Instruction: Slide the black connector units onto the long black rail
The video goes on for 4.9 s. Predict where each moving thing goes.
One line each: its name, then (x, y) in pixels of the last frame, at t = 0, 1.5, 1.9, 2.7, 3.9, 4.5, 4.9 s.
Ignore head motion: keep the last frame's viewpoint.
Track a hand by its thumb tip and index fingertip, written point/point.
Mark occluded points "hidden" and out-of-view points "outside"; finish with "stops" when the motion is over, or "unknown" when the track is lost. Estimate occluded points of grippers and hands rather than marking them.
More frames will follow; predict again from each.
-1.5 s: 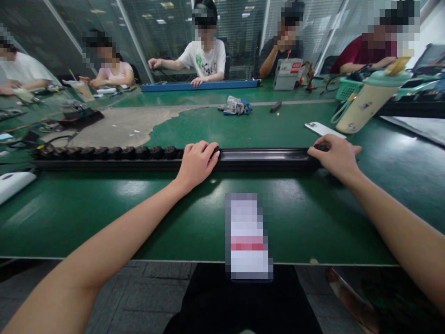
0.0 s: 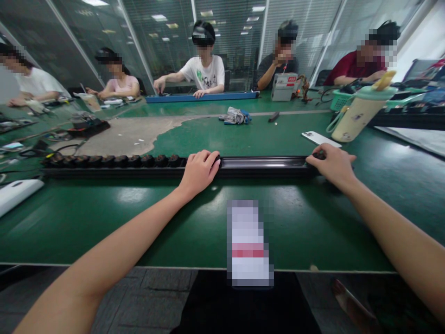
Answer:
right hand: (309, 158)/(313, 157) (313, 158)/(318, 156) (313, 157)/(318, 157) (317, 157)/(321, 157) (321, 146)/(320, 145) (288, 163)/(292, 166) (288, 164)/(291, 167)

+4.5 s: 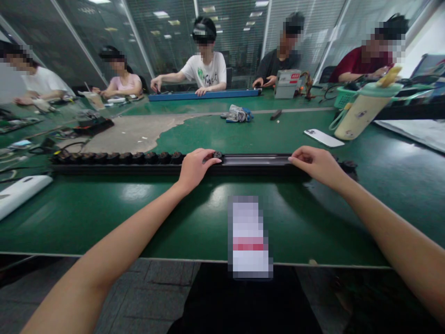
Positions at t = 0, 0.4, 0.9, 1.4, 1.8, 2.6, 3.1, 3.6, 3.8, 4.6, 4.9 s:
black connector unit: (217, 156) (220, 156) (222, 156) (224, 156) (227, 155) (230, 156) (234, 156) (235, 156) (235, 157) (239, 156) (239, 156)
left hand: (219, 157)/(216, 155) (222, 158)/(220, 155) (222, 159)/(221, 154) (225, 161)/(223, 154) (227, 160)/(225, 154) (231, 160)/(229, 154) (232, 159)/(232, 153) (233, 159)/(234, 153) (233, 160)/(233, 155) (229, 158)/(235, 155) (225, 160)/(231, 155)
right hand: (289, 160)/(293, 163) (289, 161)/(292, 164) (290, 162)/(293, 164) (289, 162)/(292, 165) (289, 163)/(293, 165) (289, 163)/(292, 165) (288, 163)/(292, 165) (287, 162)/(291, 164) (280, 162)/(283, 163) (236, 163)/(235, 156) (235, 161)/(235, 156)

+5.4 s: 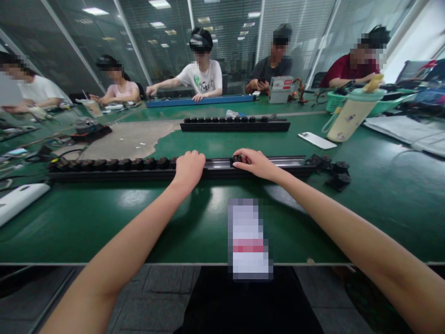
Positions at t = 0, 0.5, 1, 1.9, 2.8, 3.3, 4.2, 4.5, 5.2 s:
left hand: (199, 160)/(199, 163) (182, 160)/(185, 162) (177, 160)/(181, 161) (178, 162)/(182, 161) (180, 164)/(183, 160) (185, 163)/(186, 160) stops

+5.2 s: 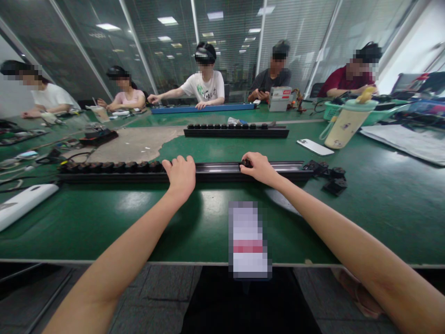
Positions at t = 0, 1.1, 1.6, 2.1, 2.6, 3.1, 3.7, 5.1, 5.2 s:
black connector unit: (246, 164) (249, 163) (250, 163) (250, 163) (251, 163) (252, 163) (252, 162) (257, 162) (257, 162)
right hand: (241, 167)/(243, 165) (243, 166)/(245, 165) (243, 167)/(245, 164) (243, 165)/(245, 164) (245, 165)/(246, 164) (245, 166)/(248, 164) (246, 169)/(249, 165) (251, 167)/(253, 164) (251, 167)/(253, 164)

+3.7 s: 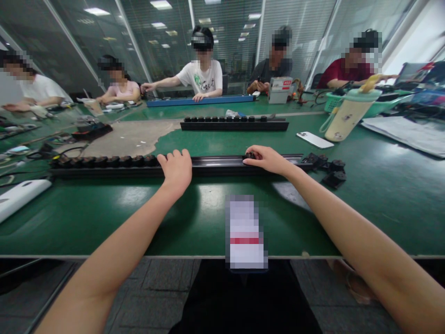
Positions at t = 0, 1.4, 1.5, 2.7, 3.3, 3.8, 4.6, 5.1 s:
black connector unit: (250, 156) (255, 156) (255, 156) (255, 156) (257, 155) stops
right hand: (243, 162)/(247, 159) (248, 161)/(251, 158) (249, 161)/(251, 158) (249, 158)/(252, 156) (252, 157)/(254, 155) stops

